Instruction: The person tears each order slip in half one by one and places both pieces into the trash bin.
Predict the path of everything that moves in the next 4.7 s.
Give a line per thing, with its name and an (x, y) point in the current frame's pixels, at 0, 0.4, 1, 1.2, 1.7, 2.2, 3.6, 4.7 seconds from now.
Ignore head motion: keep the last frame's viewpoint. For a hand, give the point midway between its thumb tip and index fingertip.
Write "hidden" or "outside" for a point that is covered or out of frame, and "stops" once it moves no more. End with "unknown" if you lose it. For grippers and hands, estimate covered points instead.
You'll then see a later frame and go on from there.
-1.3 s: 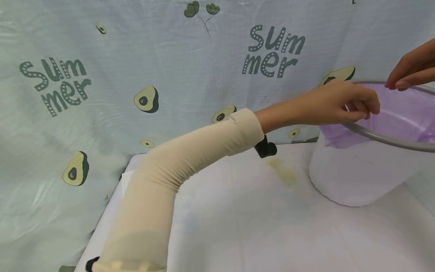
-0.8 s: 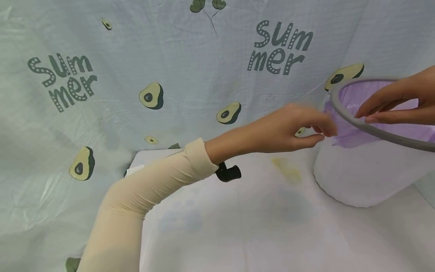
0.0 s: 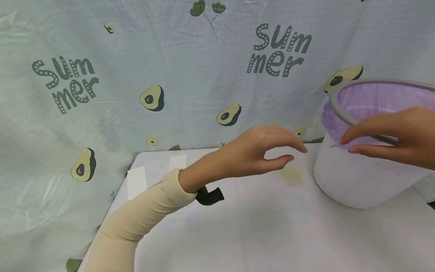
white paper order slip: (178, 162) (178, 162) (178, 162) (178, 162) (178, 162) (178, 162) (178, 162) (189, 177)
left hand: (295, 157) (287, 173) (254, 176) (240, 176) (212, 182) (190, 181) (176, 173) (188, 181)
right hand: (344, 151) (329, 166) (294, 186) (286, 184) (261, 190) (243, 193) (197, 188) (197, 181)

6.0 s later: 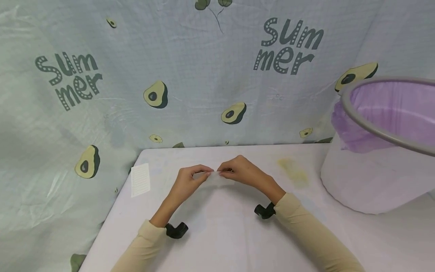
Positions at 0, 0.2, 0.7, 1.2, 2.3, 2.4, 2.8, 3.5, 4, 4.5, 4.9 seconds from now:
white paper order slip: (214, 178) (215, 178) (217, 176) (219, 174) (238, 166) (240, 166) (245, 164) (252, 162) (257, 162) (266, 161) (270, 160)
left hand: (210, 173) (211, 174) (212, 171) (214, 167) (234, 156) (235, 156) (239, 155) (246, 153) (251, 152) (259, 151) (265, 149)
right hand: (216, 175) (216, 174) (215, 170) (219, 166) (237, 157) (238, 157) (243, 156) (251, 152) (256, 153) (265, 152) (270, 150)

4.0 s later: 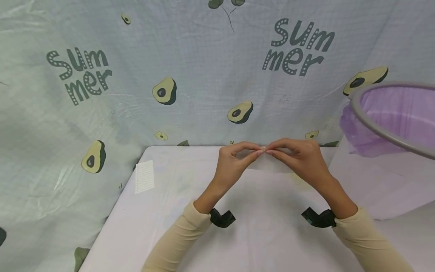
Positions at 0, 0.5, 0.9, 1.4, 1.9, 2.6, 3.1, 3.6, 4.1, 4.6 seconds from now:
white paper order slip: (266, 161) (274, 160) (279, 159) (291, 160) (294, 161) (288, 160) (292, 156) (293, 152) (306, 147) (317, 142)
torn half of white order slip: hidden hidden hidden hidden hidden (314, 163) (319, 158) (323, 154) (334, 153) (346, 152)
left hand: (260, 151) (268, 151) (273, 149) (286, 149) (287, 148) (292, 150) (296, 144) (299, 139) (311, 134) (323, 129)
right hand: (265, 152) (273, 152) (279, 149) (292, 149) (294, 148) (306, 156) (310, 151) (313, 148) (329, 148) (342, 154)

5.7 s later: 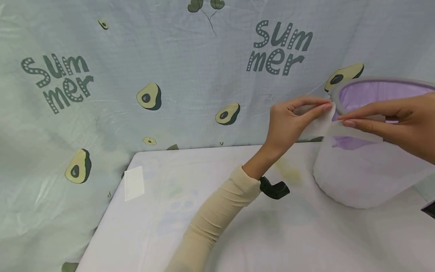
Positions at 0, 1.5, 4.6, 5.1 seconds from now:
white paper order slip: (317, 124) (319, 93) (387, 74) hidden
torn half of white order slip: (353, 128) (384, 104) hidden hidden
left hand: (324, 107) (330, 79) (409, 50) (390, 63)
right hand: (344, 116) (380, 80) unknown

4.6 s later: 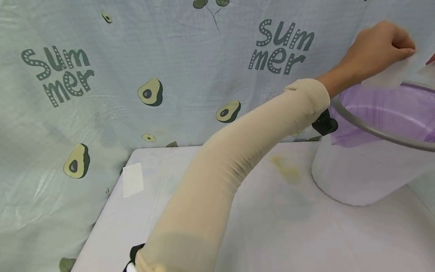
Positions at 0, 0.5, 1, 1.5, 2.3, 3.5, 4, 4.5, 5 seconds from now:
left hand: (410, 53) (391, 65) (347, 96) (283, 121) (251, 154) (181, 173) (161, 174) (148, 175) (141, 175)

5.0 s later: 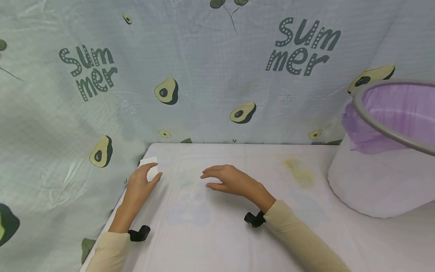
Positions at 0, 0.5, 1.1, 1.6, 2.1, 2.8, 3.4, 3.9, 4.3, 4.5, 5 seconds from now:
white paper order slip: (149, 168) (149, 168) (153, 171) (168, 173) (174, 171) (164, 175) (165, 177) (178, 174) (195, 172) (209, 169) (227, 165)
left hand: (155, 169) (150, 174) (152, 179) (161, 175) (168, 170) (160, 170) (166, 168) (178, 162) (195, 156) (208, 154) (227, 152)
right hand: (201, 182) (190, 179) (185, 177) (181, 175) (178, 167) (169, 169) (169, 170) (182, 164) (199, 157) (211, 154) (229, 153)

